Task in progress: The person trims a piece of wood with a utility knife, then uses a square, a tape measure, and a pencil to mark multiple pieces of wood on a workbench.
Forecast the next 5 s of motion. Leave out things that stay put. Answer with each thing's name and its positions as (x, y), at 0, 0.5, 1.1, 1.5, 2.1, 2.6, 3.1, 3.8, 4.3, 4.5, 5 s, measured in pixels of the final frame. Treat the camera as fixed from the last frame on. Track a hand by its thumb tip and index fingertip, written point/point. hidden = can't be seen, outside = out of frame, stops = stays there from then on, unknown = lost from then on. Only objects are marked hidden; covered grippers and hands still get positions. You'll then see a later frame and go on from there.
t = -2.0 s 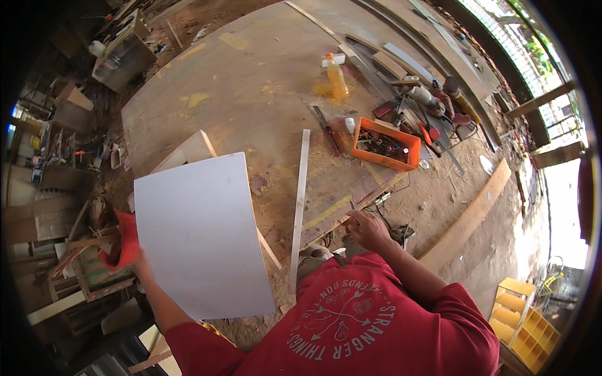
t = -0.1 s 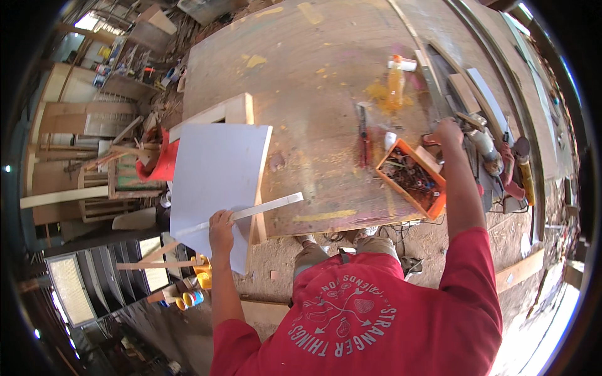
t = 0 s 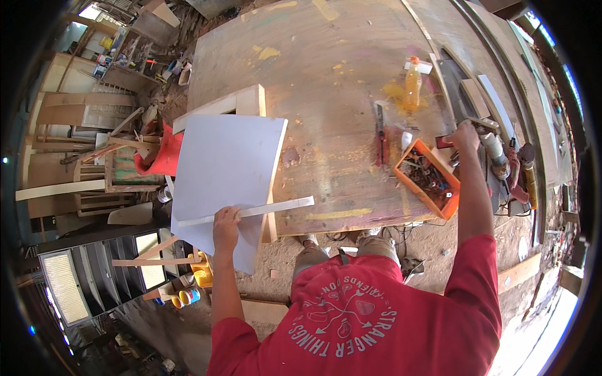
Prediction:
thin pale wood strip: (246, 212) (243, 211) (226, 216) stops
try square with red handle: (450, 120) (406, 111) (270, 190) (273, 185) (270, 182) stops
black pencil: hidden hidden (304, 220) (295, 229) (295, 227) (297, 227) (301, 227) (291, 223) (291, 222) (296, 228) (299, 231)
left hand: (238, 220)/(237, 208) (236, 218)/(236, 207) (266, 238)/(273, 215) (266, 231)/(275, 211) stops
right hand: (449, 142)/(466, 127) (430, 133)/(436, 132) (286, 216)/(290, 219) (278, 223)/(283, 223) (278, 221)/(282, 224) (316, 221)/(304, 221) (289, 214)/(292, 210) (283, 216)/(284, 210) (283, 214)/(285, 209) (285, 218)/(288, 213) (289, 219)/(290, 216)

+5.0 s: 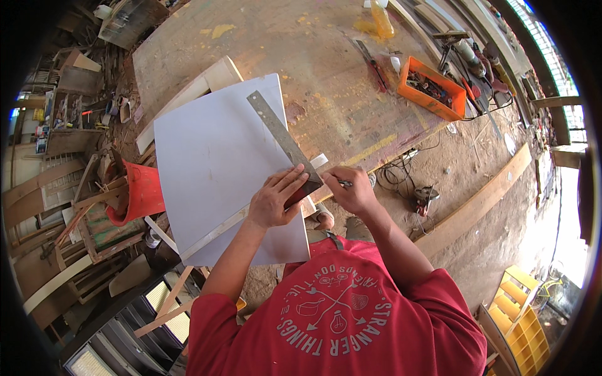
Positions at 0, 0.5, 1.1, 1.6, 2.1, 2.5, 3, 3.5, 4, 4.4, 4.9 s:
try square with red handle: (286, 142) (316, 139) (370, 113) stops
red and black tape measure: hidden hidden (475, 90) (475, 90) (470, 94) (482, 78) (373, 187) (290, 223) (256, 230) stops
black pencil: (343, 182) (358, 183) hidden hidden hidden hidden hidden (361, 157) (338, 152) (335, 156) (334, 156)
left hand: (299, 201)/(305, 173) (304, 204)/(303, 171) (300, 200)/(295, 168) (295, 199)/(287, 168) (327, 175)/(314, 158) (365, 183)/(356, 169) (384, 207)/(357, 164) (307, 219)/(295, 223) (263, 208)/(256, 224) stops
right hand: (327, 174)/(325, 172) (344, 173)/(340, 169) (378, 147)/(386, 142) (435, 131)/(431, 134) (464, 93)/(471, 94) (470, 80)/(478, 76) (363, 202)/(363, 167) (343, 171)/(347, 174) (328, 162)/(335, 169) (325, 165)/(335, 173) (325, 166)/(334, 173)

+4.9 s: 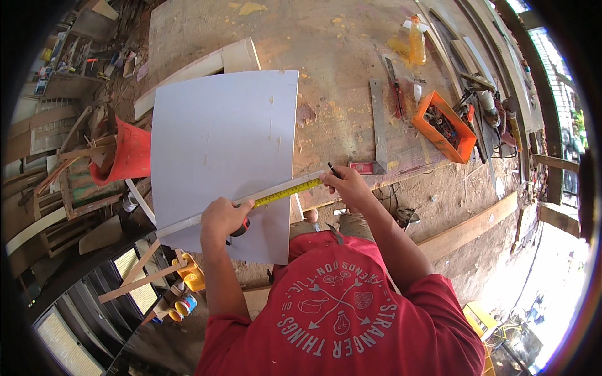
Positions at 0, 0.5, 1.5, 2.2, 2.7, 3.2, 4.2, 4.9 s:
black pencil: (333, 169) (333, 168) (349, 167) (352, 189) (352, 190) (348, 189) (344, 176) (342, 177)
right hand: (322, 177)/(329, 185) (323, 176)/(329, 185) (335, 165)/(338, 178) (333, 175)/(327, 174) stops

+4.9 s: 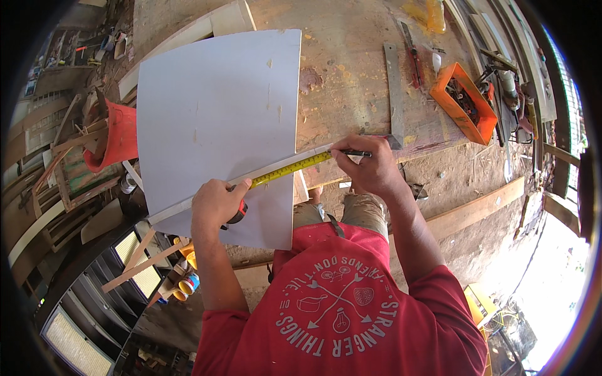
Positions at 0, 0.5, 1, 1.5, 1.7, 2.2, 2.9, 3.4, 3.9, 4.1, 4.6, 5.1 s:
thin pale wood strip: (244, 177) (244, 177) (244, 177) (244, 177) (244, 177) (229, 184) (226, 187) stops
try square with red handle: (395, 101) (395, 101) (395, 101) (395, 101) (398, 105) (385, 113) (287, 117) stops
red and black tape measure: (237, 211) (237, 211) (236, 211) (212, 156) (210, 141) (209, 150) stops
black pencil: (355, 152) (353, 152) (364, 148) (417, 135) (416, 136) (399, 163) (332, 160) (329, 163) (342, 163) (358, 169) (341, 177) (337, 173)
left hand: (248, 182)/(234, 205) (248, 183)/(234, 204) (249, 183)/(232, 205) (228, 137)/(213, 157) (227, 126)/(204, 129) (290, 165)/(285, 151) (292, 191)/(297, 161) (290, 189)/(298, 163) stops
right hand: (339, 153)/(338, 151) (339, 152)/(338, 150) (344, 148)/(343, 140) (375, 143)/(406, 134) (387, 138)/(403, 133) (370, 173)/(379, 162) (303, 175)/(321, 167) (303, 176)/(321, 168) (313, 174)/(331, 157) (338, 170)/(346, 152) (326, 167)/(323, 157) (326, 160)/(321, 153)

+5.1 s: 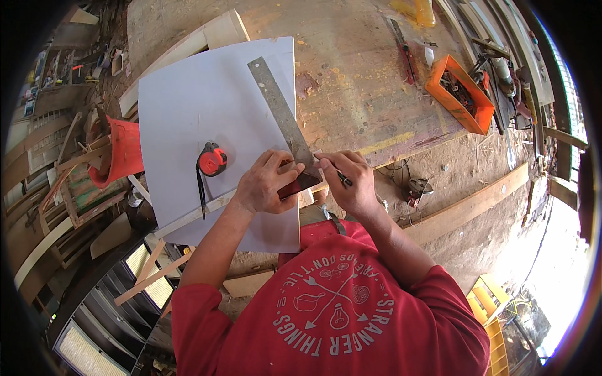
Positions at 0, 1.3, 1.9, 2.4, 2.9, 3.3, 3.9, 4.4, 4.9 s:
thin pale wood strip: (230, 196) (230, 195) (234, 191) (234, 191) (234, 191) (234, 191) (289, 143) (288, 145) (295, 135)
try square with red handle: (286, 122) (287, 124) (396, 88) (381, 71) stops
red and black tape measure: (213, 160) (213, 160) (211, 156) (266, 218) (324, 158) (335, 145) (397, 105) (376, 125) (337, 151)
black pencil: (339, 175) (332, 183) (421, 140) hidden hidden hidden hidden hidden (237, 197)
left hand: (291, 191)/(300, 168) (294, 191)/(301, 166) (226, 156)/(202, 142) (255, 220)/(244, 202) (170, 233)/(173, 232) (165, 220)/(167, 222) (198, 200)/(199, 197) stops
right hand: (327, 163)/(322, 156) (316, 177)/(315, 174) (410, 128)/(408, 127) (294, 230)/(293, 180) (331, 154)/(327, 135) (353, 135)/(352, 117) (412, 93)/(411, 74) (398, 108)/(411, 89) (224, 200)/(220, 193)

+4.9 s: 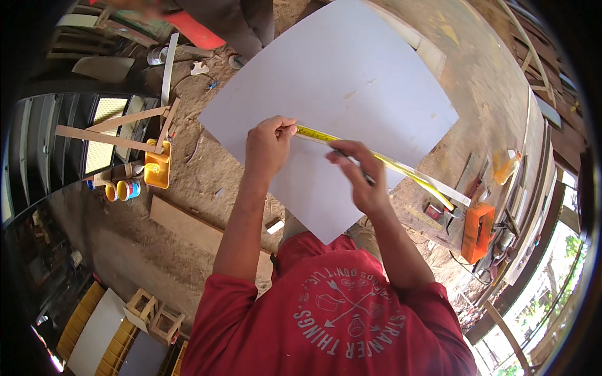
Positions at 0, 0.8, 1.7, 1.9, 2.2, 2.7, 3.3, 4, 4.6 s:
thin pale wood strip: (389, 164) (389, 164) (389, 164) (389, 164) (389, 164) (389, 164) (389, 164) (394, 167) (353, 161)
red and black tape measure: (455, 212) (451, 210) (453, 209) (457, 212) (463, 215) (456, 209) (451, 223) (452, 179) (443, 170)
black pencil: (357, 167) (327, 147) (325, 147) (364, 151) hidden hidden hidden hidden (448, 223)
left hand: (293, 127)/(292, 123) (294, 128)/(293, 123) (294, 127)/(293, 123) (293, 126)/(293, 121) (286, 130)/(285, 125) (279, 123)/(279, 118) (344, 144)/(331, 160) (345, 97)/(311, 70) (355, 175)/(368, 159)
right hand: (347, 158)/(339, 147) (313, 142)/(312, 138) (313, 142)/(312, 138) (351, 140)/(345, 136) (450, 208)/(462, 201) (446, 208)/(456, 200) (444, 227)/(448, 214) (448, 181)/(460, 172) (430, 207)/(447, 214)

